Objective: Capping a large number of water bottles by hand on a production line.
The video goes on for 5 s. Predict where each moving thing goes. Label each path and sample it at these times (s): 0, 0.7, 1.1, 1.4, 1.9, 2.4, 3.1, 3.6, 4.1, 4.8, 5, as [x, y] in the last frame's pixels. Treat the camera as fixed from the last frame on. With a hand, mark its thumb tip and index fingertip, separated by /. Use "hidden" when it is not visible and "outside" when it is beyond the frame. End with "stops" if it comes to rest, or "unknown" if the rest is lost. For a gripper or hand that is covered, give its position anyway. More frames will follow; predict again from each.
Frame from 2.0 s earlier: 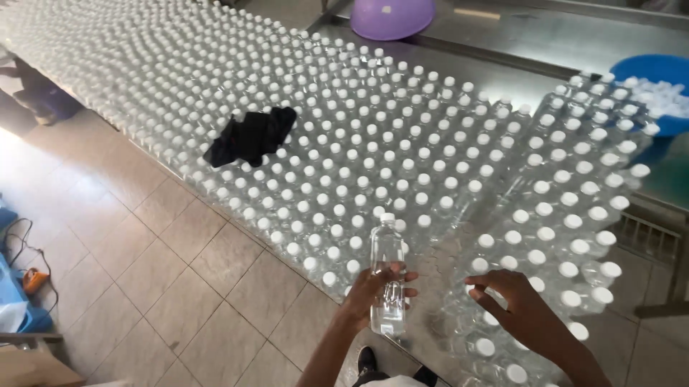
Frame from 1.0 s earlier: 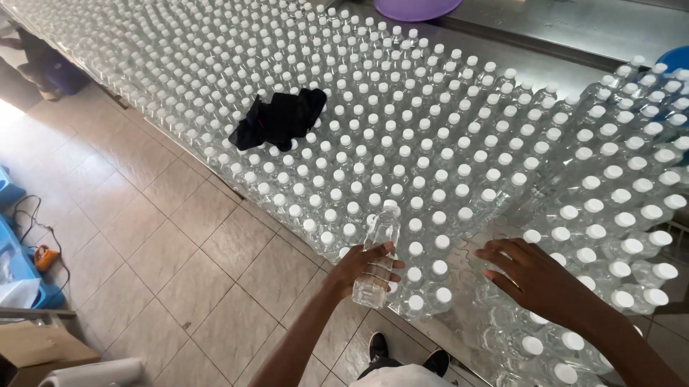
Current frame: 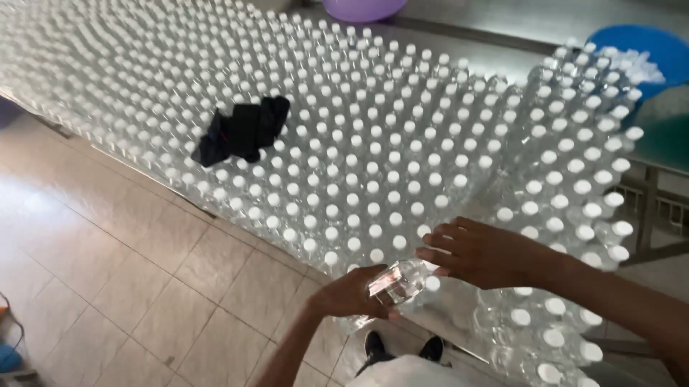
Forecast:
clear water bottle with white cap: [385, 290] [409, 274] [395, 278] [396, 311] [425, 303] [473, 325] [480, 232] [513, 171] [473, 197] stops
left hand: [389, 314]/[394, 287] [386, 274]/[405, 253] [399, 301]/[396, 258] [397, 337]/[405, 292] [420, 335]/[423, 298] [439, 347]/[465, 349] [446, 252]/[480, 214] [479, 202]/[461, 186] [465, 293]/[466, 288] [464, 299]/[465, 292] [461, 296]/[463, 286]
right hand: [438, 277]/[422, 254] [457, 263]/[484, 294] [451, 299]/[448, 258] [442, 314]/[450, 296] [467, 309]/[468, 294] [540, 324]/[539, 312] [522, 223]/[513, 245] [521, 164]/[519, 155] [481, 199]/[474, 184] [489, 227]/[495, 215] [492, 214]/[496, 207]

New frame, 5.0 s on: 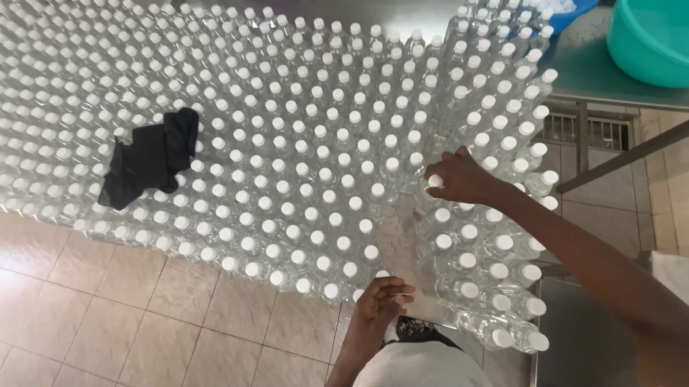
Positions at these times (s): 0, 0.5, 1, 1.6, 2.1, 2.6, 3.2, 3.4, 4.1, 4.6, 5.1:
clear water bottle with white cap: [424, 202] [374, 263] [348, 295] [369, 304] [376, 323] [380, 326] [392, 223] [402, 194] [392, 204] [384, 212] [384, 212]
clear water bottle with white cap: hidden hidden hidden hidden hidden hidden hidden hidden hidden [422, 227] [370, 280]
left hand: [401, 296]/[403, 283] [402, 281]/[399, 218] [373, 324]/[372, 275] [382, 348]/[395, 294] [358, 360]/[390, 366] [367, 364]/[430, 330] [401, 252]/[399, 199] [424, 237]/[393, 165] [348, 288]/[327, 254] [386, 284]/[374, 247] [387, 302]/[397, 267]
right hand: [427, 193]/[431, 184] [403, 222]/[394, 197] [393, 244]/[424, 254] [416, 280]/[459, 307] [445, 356]/[440, 317] [457, 301]/[480, 308] [454, 192]/[442, 199] [439, 178]/[435, 163] [407, 205]/[407, 179] [427, 222]/[431, 208] [419, 254]/[407, 229]

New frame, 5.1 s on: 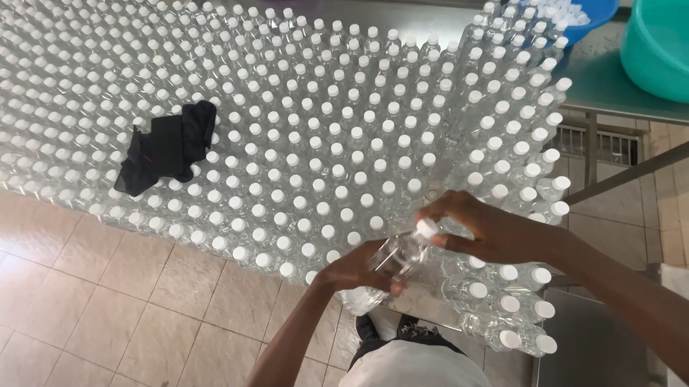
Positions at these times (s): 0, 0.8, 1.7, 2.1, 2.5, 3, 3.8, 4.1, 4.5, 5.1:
clear water bottle with white cap: [388, 267] [389, 310] [390, 358] [385, 305] [405, 258] [412, 224] [384, 231] stops
left hand: [401, 291]/[411, 259] [403, 340]/[407, 305] [381, 365]/[421, 346] [385, 324]/[399, 306] [416, 280]/[405, 231] [343, 262]/[313, 222] [353, 315]/[346, 278] [410, 308]/[401, 258] [447, 254]/[448, 248] [447, 244]/[447, 248]
right hand: [435, 245]/[424, 220] [441, 294]/[456, 295] [440, 347]/[439, 318] [420, 258]/[440, 276] [442, 222]/[447, 244] [414, 212]/[421, 201] [442, 249]/[452, 237] [440, 263]/[445, 249] [470, 207]/[464, 182] [481, 209]/[472, 203]

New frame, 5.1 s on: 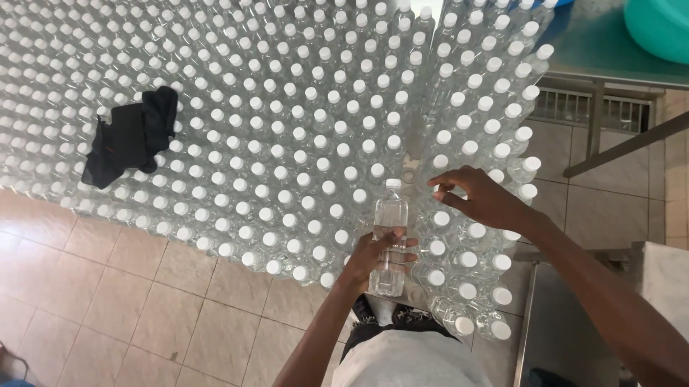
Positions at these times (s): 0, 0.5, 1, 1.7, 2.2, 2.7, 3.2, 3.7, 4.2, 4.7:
clear water bottle with white cap: [389, 239] [386, 249] [380, 264] [378, 307] [380, 279] [365, 215] [366, 234] [362, 238] stops
clear water bottle with white cap: hidden hidden hidden hidden hidden hidden hidden hidden [424, 235] [415, 262]
left hand: [400, 231]/[406, 234] [399, 271]/[394, 240] [383, 300]/[380, 262] [373, 336]/[393, 306] [375, 316]/[382, 262] [365, 229]/[366, 190] [323, 318]/[329, 296] [355, 336]/[362, 319] [352, 338]/[362, 322] [393, 299]/[395, 283]
right hand: [435, 195]/[429, 187] [422, 218]/[410, 195] [416, 233]/[442, 243] [430, 297]/[427, 270] [427, 244]/[439, 270] [415, 187]/[411, 197] [366, 220]/[373, 207] [384, 234]/[375, 207] [438, 226]/[446, 218] [417, 256]/[418, 239]

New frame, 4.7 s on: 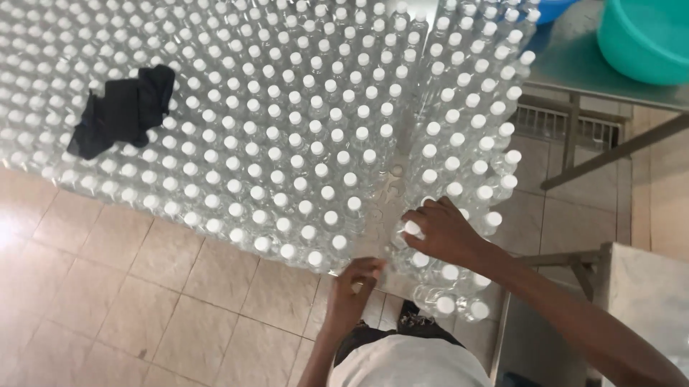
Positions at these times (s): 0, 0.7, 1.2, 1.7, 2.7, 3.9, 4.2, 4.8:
clear water bottle with white cap: [402, 245] [393, 248] [383, 255] [381, 277] [391, 310] [386, 201] [379, 201] [370, 205]
left hand: [380, 277]/[382, 262] [401, 235]/[403, 235] [400, 247]/[401, 242] [393, 310]/[393, 267] [390, 338]/[406, 291] [402, 237]/[361, 173] [341, 274]/[319, 240] [393, 305]/[384, 274]
right hand: [404, 239]/[406, 224] [481, 203]/[471, 182] [438, 220]/[429, 201] [417, 250]/[444, 258] [441, 312]/[438, 275] [404, 184]/[406, 180] [378, 186]/[385, 176] [401, 209]/[400, 199]

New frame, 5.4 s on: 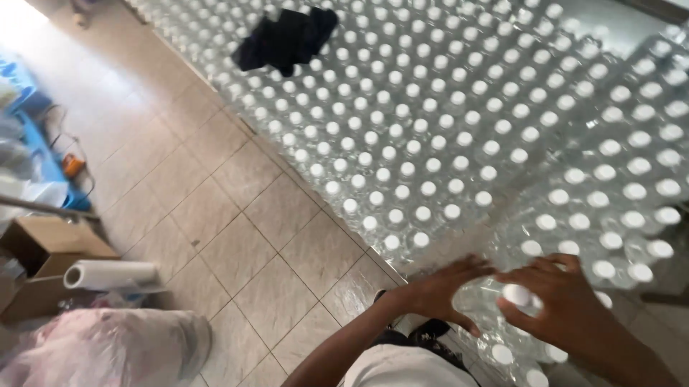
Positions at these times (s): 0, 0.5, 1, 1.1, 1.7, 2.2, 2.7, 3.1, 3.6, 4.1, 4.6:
clear water bottle with white cap: [487, 305] [469, 261] [473, 264] [473, 265] [488, 284] [484, 289] [495, 303] [490, 289] [459, 321] [463, 326] [449, 296]
left hand: [476, 335]/[493, 270] [482, 266]/[485, 272] [486, 270]/[492, 273] [487, 272]/[493, 275] [478, 322]/[493, 280] [469, 312]/[480, 272] [465, 330]/[482, 282] [468, 318]/[472, 271] [445, 341]/[481, 328] [447, 331]/[467, 340] [435, 312]/[450, 275]
right hand: [501, 307]/[497, 283] [559, 246]/[555, 221] [562, 261]/[549, 251] [558, 262]/[545, 255] [542, 286]/[532, 255] [543, 278]/[566, 322] [550, 318]/[549, 291] [542, 275]/[561, 292] unknown

